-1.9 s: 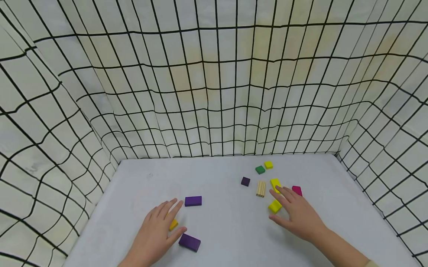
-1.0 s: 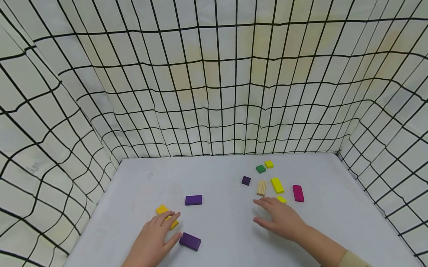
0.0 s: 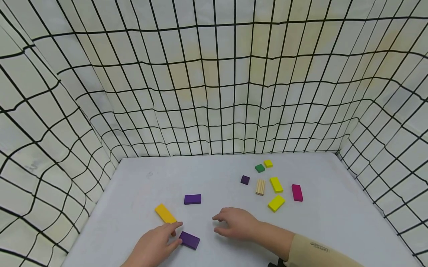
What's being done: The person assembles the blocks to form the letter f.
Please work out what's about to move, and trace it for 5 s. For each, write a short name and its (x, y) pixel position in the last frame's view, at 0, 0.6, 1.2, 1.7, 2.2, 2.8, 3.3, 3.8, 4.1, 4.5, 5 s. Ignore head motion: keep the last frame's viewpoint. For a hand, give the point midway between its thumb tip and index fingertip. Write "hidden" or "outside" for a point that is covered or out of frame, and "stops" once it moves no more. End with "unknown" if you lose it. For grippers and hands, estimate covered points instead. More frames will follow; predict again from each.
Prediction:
purple rectangular block: (189, 240) (189, 240) (188, 240) (189, 240) (190, 239) (208, 234) (225, 230) (229, 232) (228, 233) (229, 232) (231, 228)
left hand: (175, 234) (178, 235) (180, 237) (180, 238) (181, 235) (198, 228) (214, 225) (219, 228) (218, 231) (218, 232) (222, 227)
right hand: (205, 226) (189, 234) (184, 239) (186, 238) (187, 237) (203, 231) (219, 226) (223, 228) (223, 229) (223, 230) (225, 226)

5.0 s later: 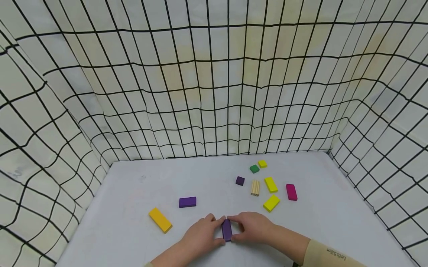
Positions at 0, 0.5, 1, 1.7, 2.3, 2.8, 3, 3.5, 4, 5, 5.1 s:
yellow rectangular block: (272, 203) (272, 203) (272, 203) (272, 203) (272, 203) (271, 203) (271, 202) (271, 203) (259, 202) (226, 206) (225, 206)
right hand: (221, 228) (222, 228) (222, 225) (235, 210) (263, 201) (263, 203) (262, 204) (263, 205) (251, 204) (217, 206) (216, 207)

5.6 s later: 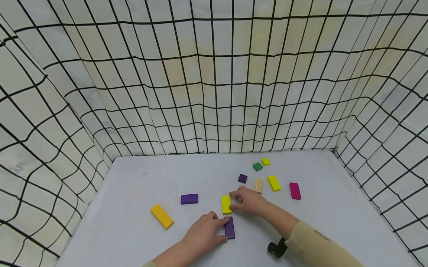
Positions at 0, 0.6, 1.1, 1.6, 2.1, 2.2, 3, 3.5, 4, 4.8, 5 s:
left hand: (221, 229) (220, 229) (220, 228) (220, 228) (220, 228) (219, 228) (219, 228) (218, 229) (218, 229) (215, 221) (210, 217)
right hand: (221, 201) (221, 203) (220, 205) (220, 205) (220, 205) (220, 205) (219, 205) (219, 205) (219, 214) stops

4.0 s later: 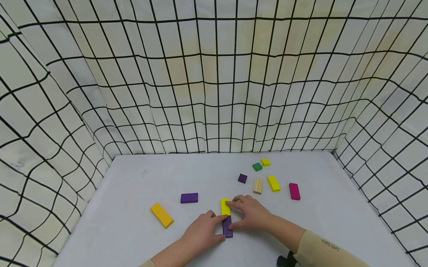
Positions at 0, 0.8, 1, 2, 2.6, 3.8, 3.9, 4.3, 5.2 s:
long orange block: (162, 215) (162, 215) (162, 215) (162, 215) (162, 216) (166, 212) (166, 211) (168, 209) (202, 191)
left hand: (218, 228) (215, 220) (210, 216) (156, 206) (153, 209) (158, 207) (158, 206) (160, 204) (194, 186)

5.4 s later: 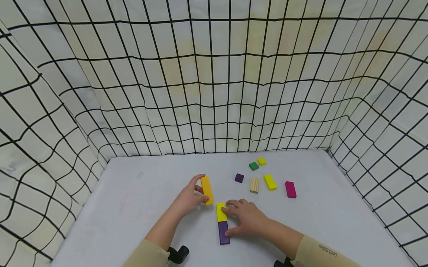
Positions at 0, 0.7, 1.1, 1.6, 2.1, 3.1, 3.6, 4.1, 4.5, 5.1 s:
long orange block: (207, 191) (214, 192) (217, 193) stops
left hand: (199, 185) (206, 187) (208, 187) (209, 189) (209, 191) (209, 191) (209, 192) (209, 192) (209, 190) (204, 187)

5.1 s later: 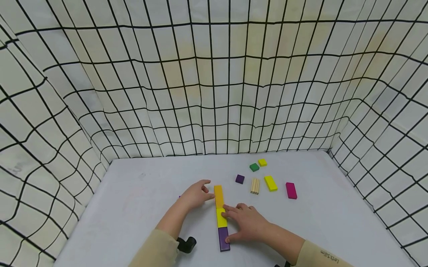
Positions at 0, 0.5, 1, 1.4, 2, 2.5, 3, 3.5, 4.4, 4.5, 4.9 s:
purple rectangular block: (185, 199) (185, 199) (185, 199) (185, 199) (188, 199) (192, 198) (199, 193) (204, 190) stops
left hand: (205, 188) (188, 184) (173, 187) (176, 197) (179, 199) (184, 196) (191, 194) (196, 189) stops

